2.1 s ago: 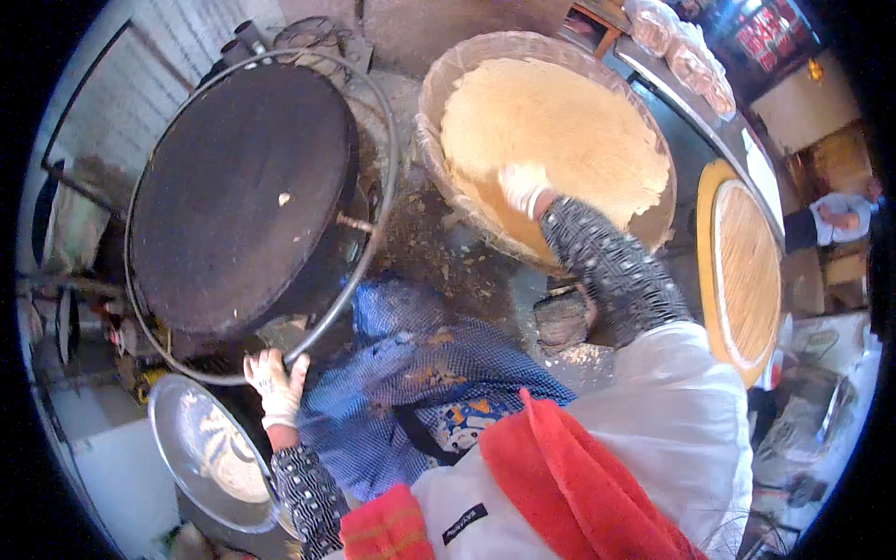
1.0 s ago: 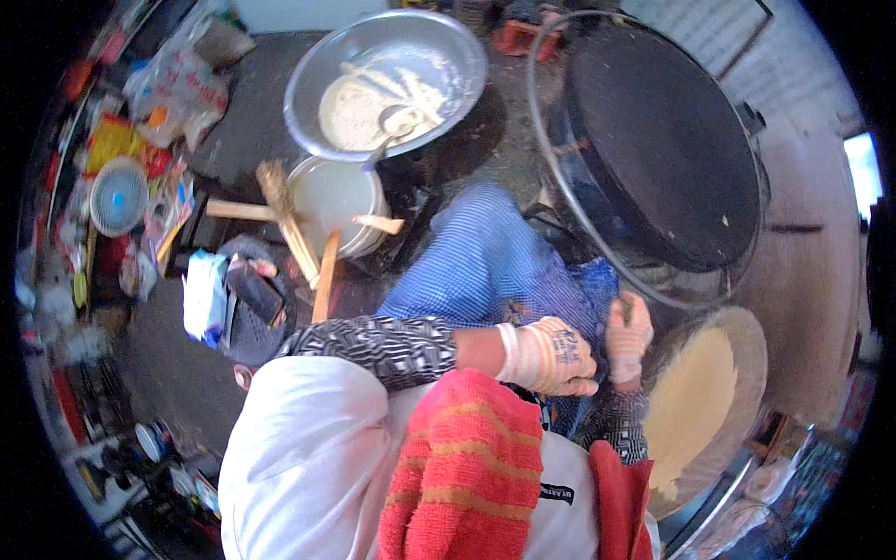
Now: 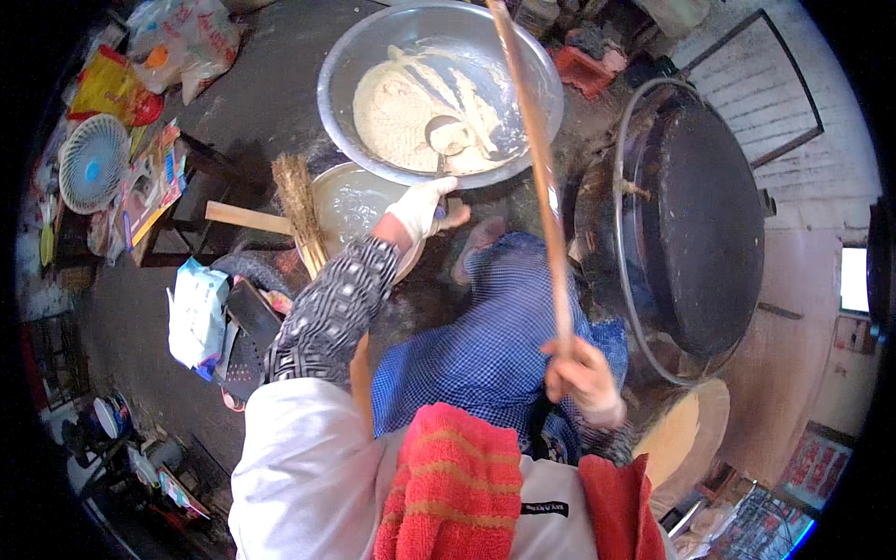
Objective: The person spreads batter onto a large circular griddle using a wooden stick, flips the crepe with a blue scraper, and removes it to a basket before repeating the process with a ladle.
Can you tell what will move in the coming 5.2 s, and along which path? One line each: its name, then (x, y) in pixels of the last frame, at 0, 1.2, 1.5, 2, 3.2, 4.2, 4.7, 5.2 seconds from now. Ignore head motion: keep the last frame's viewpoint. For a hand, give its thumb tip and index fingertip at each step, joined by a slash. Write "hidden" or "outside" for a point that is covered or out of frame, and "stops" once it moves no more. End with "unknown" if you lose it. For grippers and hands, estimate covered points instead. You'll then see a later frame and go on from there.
long wooden spreading stick: (539, 161) (598, 188) (594, 185) (726, 305) (734, 316) (686, 322) (703, 294) (712, 299)
metal ladle with blue handle: (444, 154) (474, 162) (520, 167) (525, 138) (688, 294) (427, 162) (434, 172) (434, 172)
large round griddle with metal ring: (700, 227) (700, 227) (700, 227) (700, 227) (700, 227) (700, 227) (696, 231) (681, 233)
left hand: (452, 177)/(454, 190) (457, 199)/(457, 192) (492, 190)/(484, 201) (468, 189)/(478, 166) (615, 271)/(648, 275) (413, 185)/(413, 165) (599, 307)/(621, 281) (603, 329)/(628, 305)
right hand: (558, 355)/(550, 349) (557, 309)/(544, 321) (549, 302)/(541, 311) (675, 343)/(651, 328) (672, 345)/(670, 349) (644, 356)/(640, 361) (662, 345)/(660, 353) (675, 347)/(672, 355)

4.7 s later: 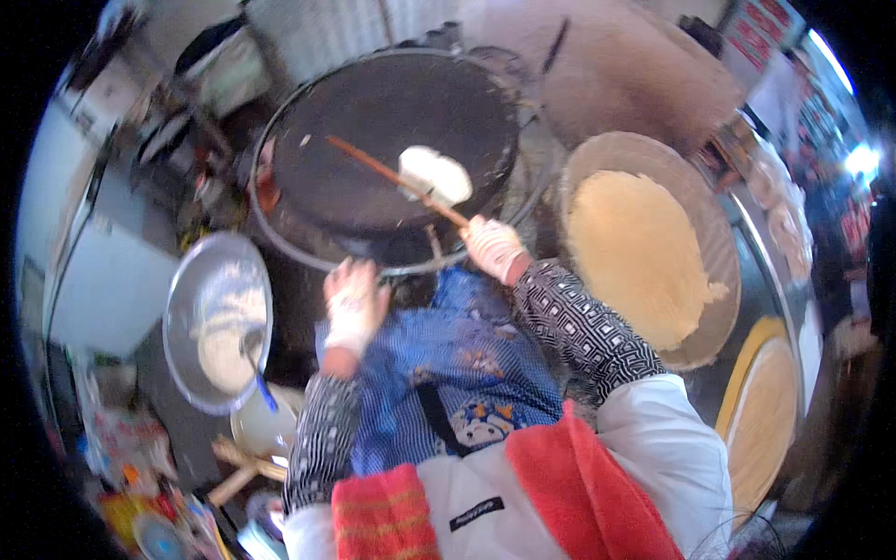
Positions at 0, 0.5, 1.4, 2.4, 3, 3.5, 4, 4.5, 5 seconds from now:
long wooden spreading stick: (400, 181) (428, 157) (449, 147) (420, 148) (430, 155) (447, 149) (441, 172) (432, 155) (468, 183)
large round griddle with metal ring: (395, 143) (395, 159) (383, 159) (383, 160) (382, 154) (384, 145) (382, 151) (364, 163) (387, 244)
left hand: (381, 295)/(367, 265) (417, 291)/(399, 261) (381, 281)/(371, 260) (361, 272)/(339, 253) (376, 290)/(356, 262) (349, 282)/(326, 258) (391, 291)/(369, 261) (367, 277)/(347, 262) outside/(599, 532)
right hand: (469, 226)/(483, 228) (483, 208)/(497, 212) (502, 194)/(516, 198) (492, 199)/(507, 200) (494, 203)/(506, 204) (498, 197)/(511, 199) (493, 208)/(506, 208) stops

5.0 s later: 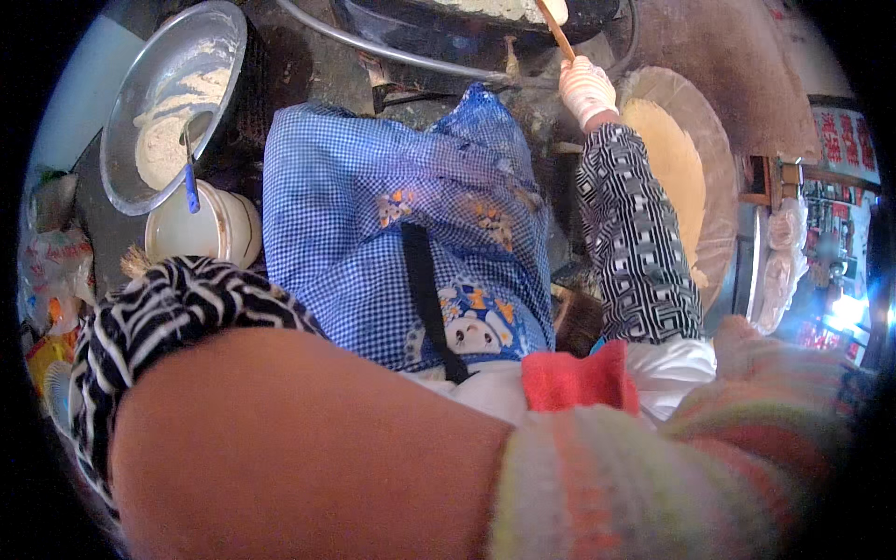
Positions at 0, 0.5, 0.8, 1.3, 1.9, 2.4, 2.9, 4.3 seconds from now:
long wooden spreading stick: (550, 22) (561, 37) (563, 31) (567, 21) (571, 10) outside outside outside
large round griddle with metal ring: (469, 11) (469, 11) (469, 11) outside outside outside outside outside
left hand: (575, 545)/(629, 502) (566, 538)/(627, 503) (541, 535)/(613, 493) (407, 95)/(402, 47) (405, 96)/(397, 50) (384, 75)/(372, 40) (356, 54)/(340, 25) (407, 62)/(400, 42)
right hand: (563, 56)/(573, 67) (561, 54)/(571, 62) (564, 52)/(572, 60) (562, 50)/(569, 60) (579, 41)/(589, 48) (588, 67)/(599, 76) (602, 68)/(612, 81) (603, 50)/(612, 56)

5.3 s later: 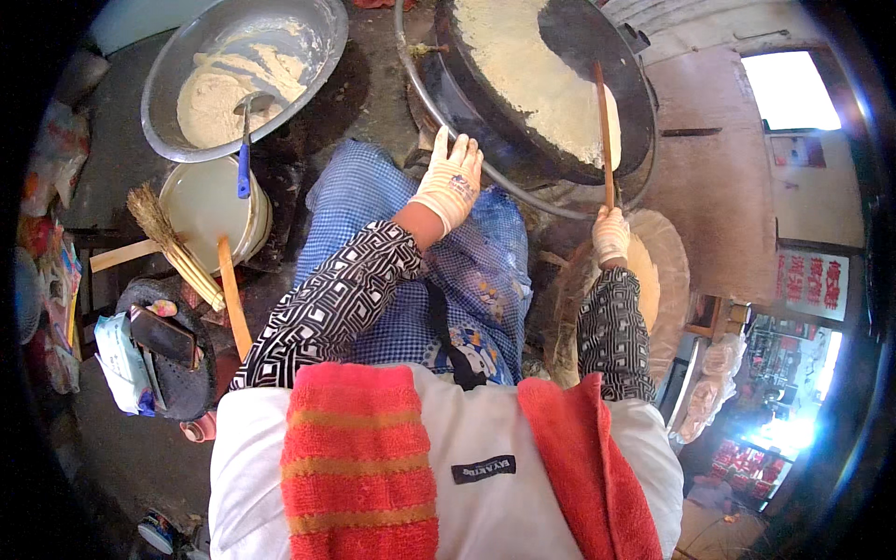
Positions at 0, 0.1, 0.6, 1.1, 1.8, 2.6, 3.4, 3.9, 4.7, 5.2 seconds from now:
long wooden spreading stick: (606, 136) (587, 125) (608, 141) (567, 123) (594, 148) (613, 139) (588, 134) (607, 136) (566, 132) (598, 139)
large round griddle with metal ring: (549, 77) (548, 79) (551, 86) (569, 73) (582, 72) (567, 71) (564, 76) (550, 81) (569, 75) (583, 86)
left hand: (472, 180)/(477, 151) (466, 174)/(473, 147) (448, 165)/(452, 130) (419, 144)/(419, 108) (463, 191)/(468, 150) (440, 140)/(437, 108) (469, 143)/(463, 111) (469, 190)/(478, 159) (413, 141)/(417, 104) (452, 196)/(457, 151)
right hand: (602, 209)/(607, 219) (599, 205)/(604, 215) (598, 207)/(600, 219) (587, 208)/(591, 214) (597, 208)/(600, 217) (610, 210)/(614, 220) (599, 216)/(605, 225) (606, 209)/(611, 217) (584, 211)/(585, 218) (584, 204)/(583, 207)

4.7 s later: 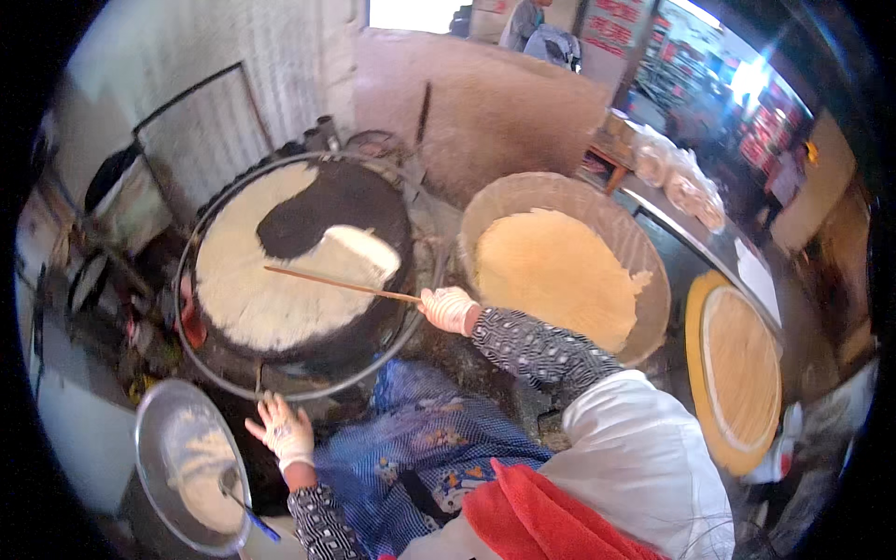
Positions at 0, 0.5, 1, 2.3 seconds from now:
long wooden spreading stick: (347, 284) (366, 252) (370, 264) (368, 243)
large round griddle with metal ring: (301, 256) (311, 253) (305, 259) (299, 292)
left hand: (302, 413)/(276, 394) (356, 409)/(324, 387) (331, 409)/(302, 390) (343, 394)/(318, 375)
right hand: (423, 298)/(433, 296) (421, 290)/(426, 289) (432, 288)/(442, 285) (433, 274)/(445, 267)

